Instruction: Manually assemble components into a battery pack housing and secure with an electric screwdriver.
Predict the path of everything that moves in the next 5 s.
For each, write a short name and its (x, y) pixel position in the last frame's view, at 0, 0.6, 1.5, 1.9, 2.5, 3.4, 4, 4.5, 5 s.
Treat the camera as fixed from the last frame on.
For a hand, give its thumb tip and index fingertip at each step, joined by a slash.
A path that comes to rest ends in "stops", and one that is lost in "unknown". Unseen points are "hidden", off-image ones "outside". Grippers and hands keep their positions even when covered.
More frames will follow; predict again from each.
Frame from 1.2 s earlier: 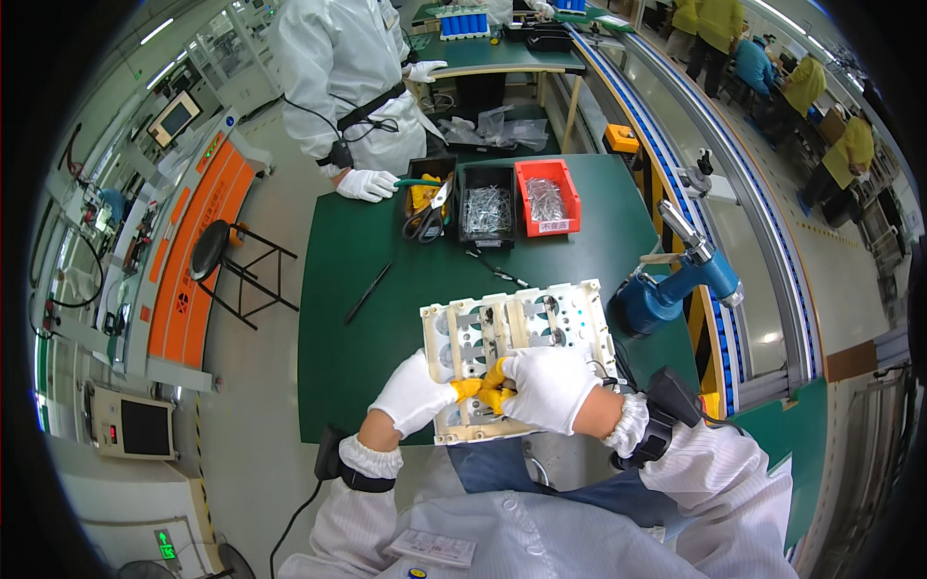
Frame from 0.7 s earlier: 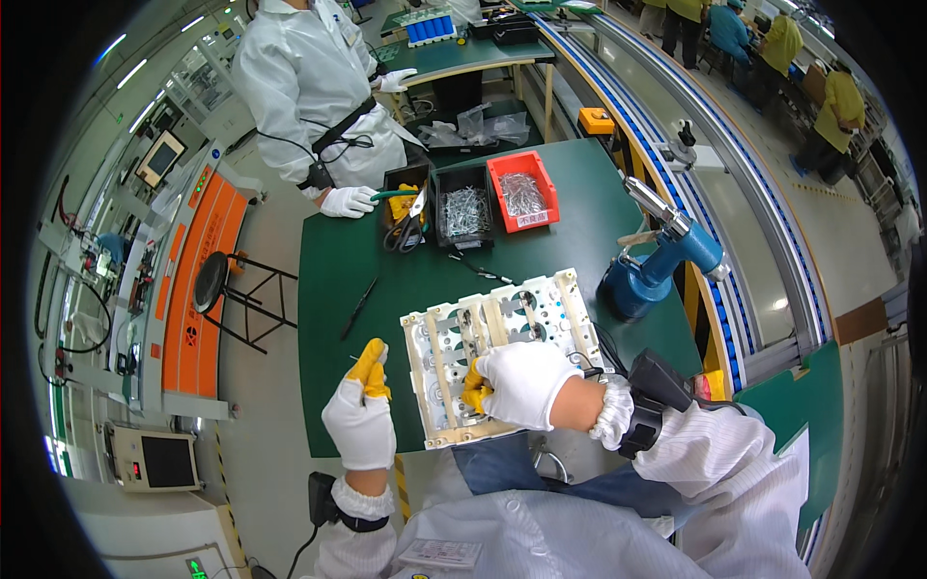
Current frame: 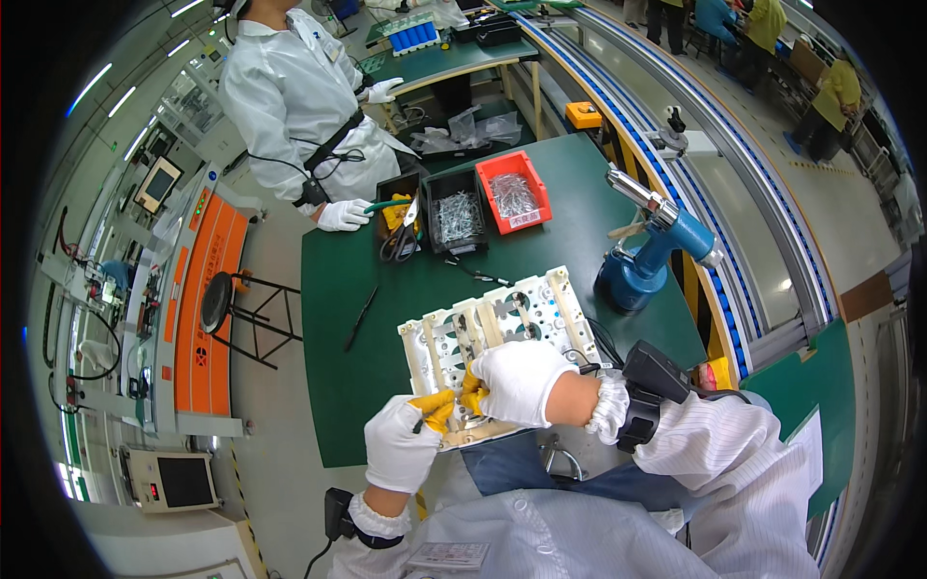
white battery pack housing: (498, 355) (496, 354) (507, 359) (502, 360) (490, 357) (480, 355) (476, 355) (476, 357) (443, 374)
blue rivet gun: (655, 252) (655, 252) (657, 254) (668, 272) (524, 404) (538, 381) (534, 383) (519, 388) (473, 386)
left hand: (441, 414)/(440, 396) (441, 412)/(442, 395) (503, 437)/(461, 405) (513, 434)/(467, 401) (513, 438)/(477, 402) (509, 439)/(479, 404) (507, 441)/(479, 409) (508, 441)/(476, 402) (424, 423)/(396, 399)
right hand: (485, 398)/(489, 388) (479, 400)/(486, 389) (646, 265)/(667, 253) (667, 248)/(647, 220) (562, 421)/(542, 411) (581, 407)/(557, 405) (579, 400)/(554, 402) (554, 417)/(556, 403) (507, 393)/(514, 382)

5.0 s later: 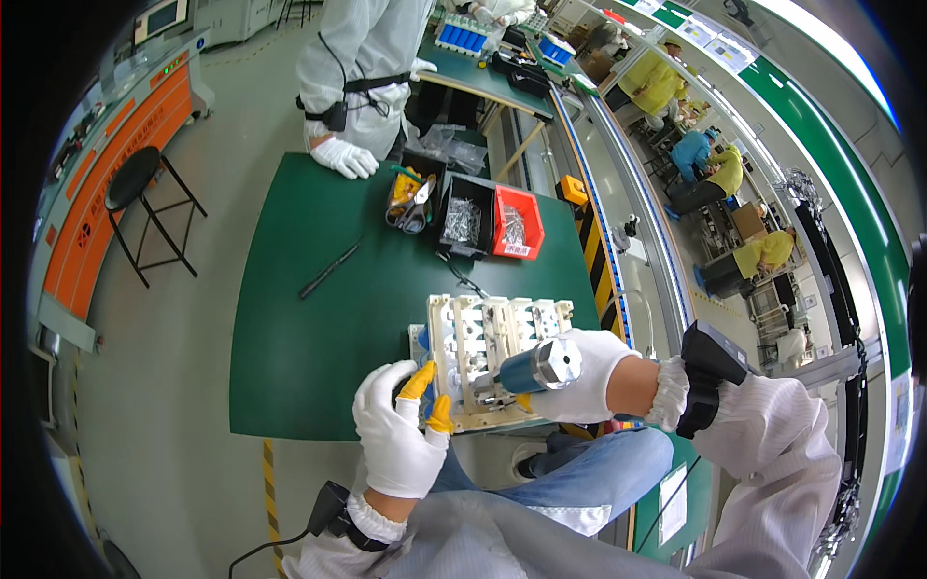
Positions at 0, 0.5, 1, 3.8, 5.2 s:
white battery pack housing: (490, 355) (517, 363) (499, 356) (507, 362) hidden
blue rivet gun: (536, 371) (589, 265) (557, 216) (620, 316) (618, 319)
left hand: (445, 400)/(419, 368) (470, 379)/(466, 376) (462, 393)/(462, 383) (464, 374)/(479, 366) (346, 397)/(336, 387)
right hand: (540, 385)/(536, 378) (570, 234)/(570, 238) (550, 223)/(548, 220) (605, 305)/(602, 292) (729, 327)/(729, 314)

